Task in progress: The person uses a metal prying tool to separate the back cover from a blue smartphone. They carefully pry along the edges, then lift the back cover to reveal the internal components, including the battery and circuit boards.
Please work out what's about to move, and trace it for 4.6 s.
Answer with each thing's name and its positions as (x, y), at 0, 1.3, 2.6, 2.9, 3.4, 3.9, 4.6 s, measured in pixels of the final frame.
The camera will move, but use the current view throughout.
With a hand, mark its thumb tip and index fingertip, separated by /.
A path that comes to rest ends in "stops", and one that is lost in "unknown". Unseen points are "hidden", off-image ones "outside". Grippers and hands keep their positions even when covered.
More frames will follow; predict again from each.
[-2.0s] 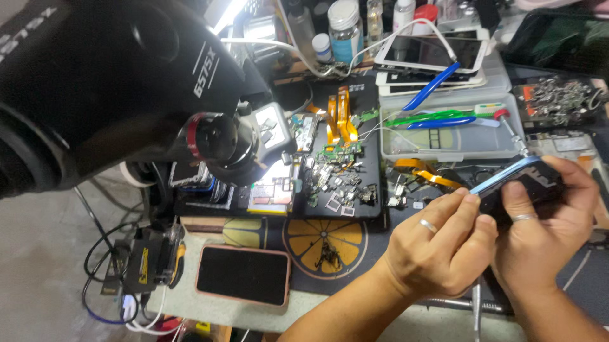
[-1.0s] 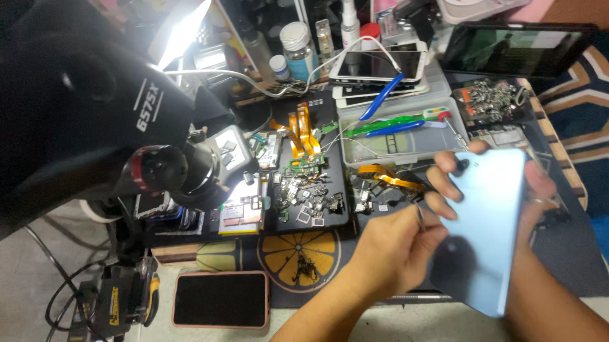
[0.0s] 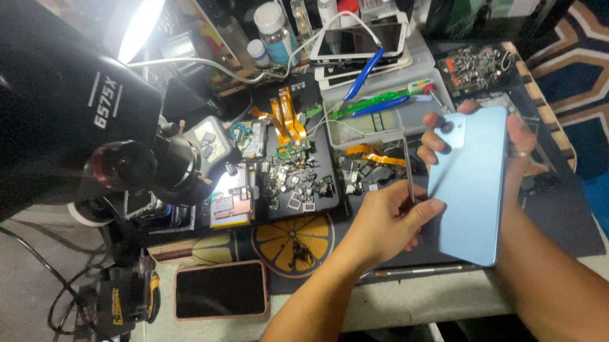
blue smartphone: (466, 185) (425, 151) (432, 145) (436, 142) stops
thin metal prying tool: (409, 176) (359, 165) (364, 164) (366, 164) (365, 165) (350, 186) (356, 190)
left hand: (440, 205)/(431, 206) (393, 186)/(398, 175) (401, 207)/(401, 170) (401, 211)/(402, 168) (403, 214)/(403, 165) (402, 209)/(407, 165) (406, 207)/(405, 164)
right hand: (519, 123)/(467, 124) (449, 126)/(426, 130) (454, 123)/(434, 120) (460, 120)/(438, 117) (466, 119)/(446, 114) (463, 121)/(444, 117) (462, 120)/(441, 115)

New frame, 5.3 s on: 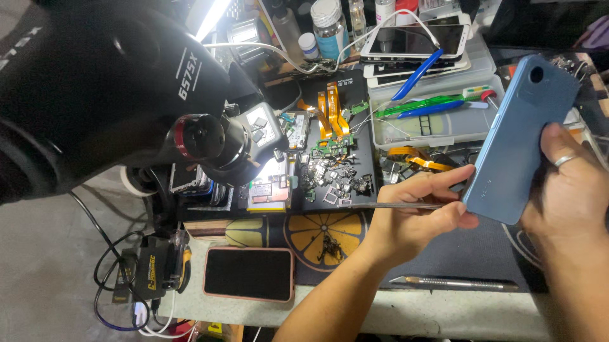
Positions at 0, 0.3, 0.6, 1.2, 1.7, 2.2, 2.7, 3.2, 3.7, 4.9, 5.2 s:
blue smartphone: (519, 141) (530, 138) (535, 138) (525, 148) (491, 146) (484, 151) (484, 152) (490, 147) (502, 144) (490, 157) (488, 158)
thin metal prying tool: (400, 205) (401, 207) (396, 213) (399, 210) (413, 233) (430, 244) (432, 248) (419, 253) (382, 208) (381, 214) (380, 215)
left hand: (461, 209)/(466, 177) (462, 214)/(468, 181) (463, 217)/(469, 182) (458, 210)/(455, 189) (467, 212)/(457, 185) (471, 219)/(462, 189) (478, 225)/(468, 195) (495, 224)/(486, 194) (439, 184)/(440, 172) (443, 187)/(443, 172) (438, 185)/(439, 173)
right hand: (556, 128)/(523, 108) (571, 122)/(531, 113) (575, 124)/(536, 114) (566, 138)/(544, 107) (499, 150)/(493, 119) (480, 167)/(487, 113) (478, 170)/(481, 120) (510, 142)/(478, 115) (540, 124)/(475, 113) (496, 162)/(483, 136) (491, 165)/(483, 139)

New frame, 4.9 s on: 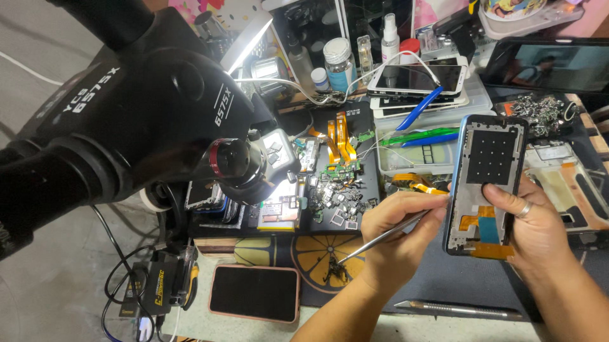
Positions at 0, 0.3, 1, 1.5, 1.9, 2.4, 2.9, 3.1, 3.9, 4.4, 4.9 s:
blue smartphone: (485, 185) (483, 186) (485, 196) (487, 190) (486, 193) (484, 196) (479, 199) (483, 196) (496, 202) (517, 195) (496, 198)
thin metal prying tool: (385, 235) (385, 236) (384, 222) (404, 252) (396, 250) (384, 245) (385, 242) (391, 245) (391, 247) (406, 249) (399, 241)
left hand: (442, 211)/(443, 197) (438, 210)/(439, 198) (432, 213)/(435, 203) (450, 216)/(447, 199) (438, 214)/(442, 203) (432, 213)/(426, 215) (430, 213)/(424, 216) (435, 212)/(429, 214) (436, 216)/(429, 218) (443, 219)/(449, 209) (431, 216)/(431, 211)
right hand: (490, 189)/(478, 166) (486, 192)/(479, 168) (468, 208)/(475, 178) (468, 201)/(480, 177) (466, 203)/(478, 179) (467, 205)/(476, 183) (469, 206)/(478, 182) (479, 202)/(484, 187) (486, 211)/(497, 201) (507, 203)/(528, 187) (486, 207)/(502, 196)

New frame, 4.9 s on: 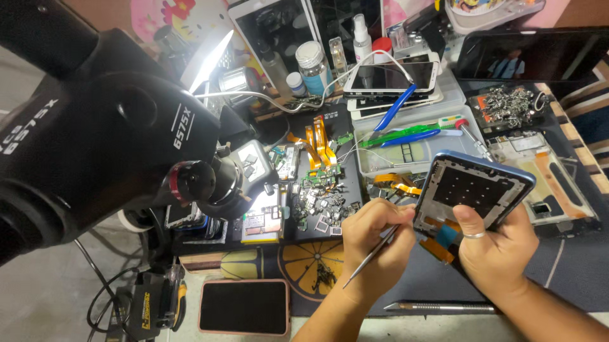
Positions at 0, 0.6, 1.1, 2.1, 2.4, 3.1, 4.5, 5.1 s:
blue smartphone: (469, 199) (471, 191) (493, 187) (478, 191) (481, 197) (465, 178) (513, 193) (508, 194)
thin metal prying tool: (375, 251) (372, 263) (415, 309) (384, 263) (385, 263) (381, 284) (436, 319) (389, 287)
left hand: (405, 223)/(405, 218) (406, 233)/(409, 231) (425, 244)/(422, 244) (413, 227)/(413, 221) (410, 233)/(414, 214) (414, 225)/(399, 236) (448, 243)/(441, 260) (431, 234)/(417, 249)
right hand: (460, 209)/(475, 197) (485, 206)/(474, 190) (500, 214)/(503, 233) (493, 200)/(484, 189) (508, 208)/(511, 182) (446, 210)/(467, 171) (461, 215)/(534, 184) (451, 212)/(531, 181)

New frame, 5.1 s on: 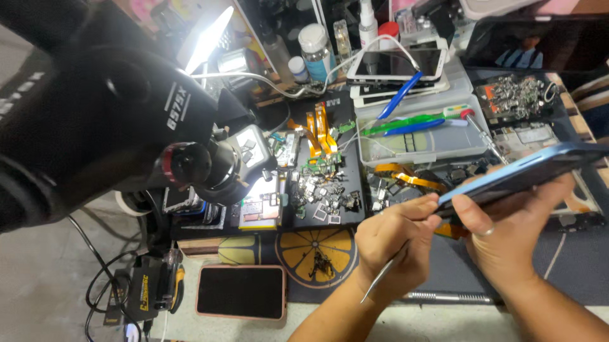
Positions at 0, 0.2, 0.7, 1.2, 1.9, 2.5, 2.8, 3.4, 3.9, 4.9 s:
blue smartphone: (519, 176) (525, 174) (531, 187) (525, 178) (540, 169) (530, 173) (525, 166) (546, 172) (560, 189) (532, 187)
thin metal prying tool: (390, 264) (399, 275) (452, 313) (396, 291) (455, 312) (445, 300) (408, 281) (454, 291) (416, 273) (401, 302)
left hand: (436, 213)/(421, 227) (443, 219)/(429, 232) (466, 226)/(445, 252) (437, 218)/(423, 237) (465, 235)/(446, 256) (448, 226)/(441, 235) (436, 211)/(426, 222) (460, 227)/(454, 239) (463, 224)/(452, 231) (452, 240)/(444, 232)
right hand: (457, 194)/(543, 162) (453, 197)/(536, 156) (467, 196)/(549, 174) (449, 204)/(540, 161) (464, 201)/(569, 158) (457, 199)/(576, 166) (448, 198)/(565, 159) (464, 197)/(596, 175) (535, 188)/outside (497, 193)/(549, 185)

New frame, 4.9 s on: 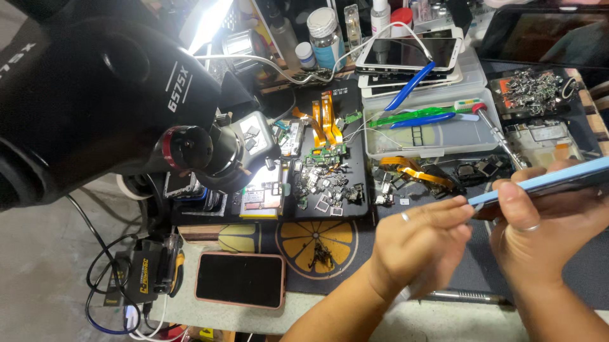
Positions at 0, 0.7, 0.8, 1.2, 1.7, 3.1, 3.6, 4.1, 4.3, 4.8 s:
blue smartphone: (542, 185) (533, 201) (532, 199) (529, 188) (529, 184) (557, 193) (546, 196) stops
thin metal prying tool: (402, 296) (435, 303) (435, 301) (388, 243) (388, 244) (480, 275) (440, 308) (433, 300) (453, 315) (462, 309)
left hand: (458, 237)/(451, 228) (458, 232)/(447, 240) (460, 230)/(451, 239) (441, 221)/(426, 227) (438, 216)/(426, 218) (481, 238)/(483, 209) (478, 236)/(472, 238) (481, 233)/(471, 239) (477, 238)/(471, 241) (482, 227)/(470, 234)
right hand: (505, 190)/(560, 184) (485, 200)/(549, 198) (482, 203)/(550, 198) (471, 203)/(569, 181) (456, 199)/(592, 174) (514, 188)/(578, 186) (541, 184)/(576, 175) (534, 187)/(572, 185) (525, 193)/(562, 194) (517, 189)/(558, 180)

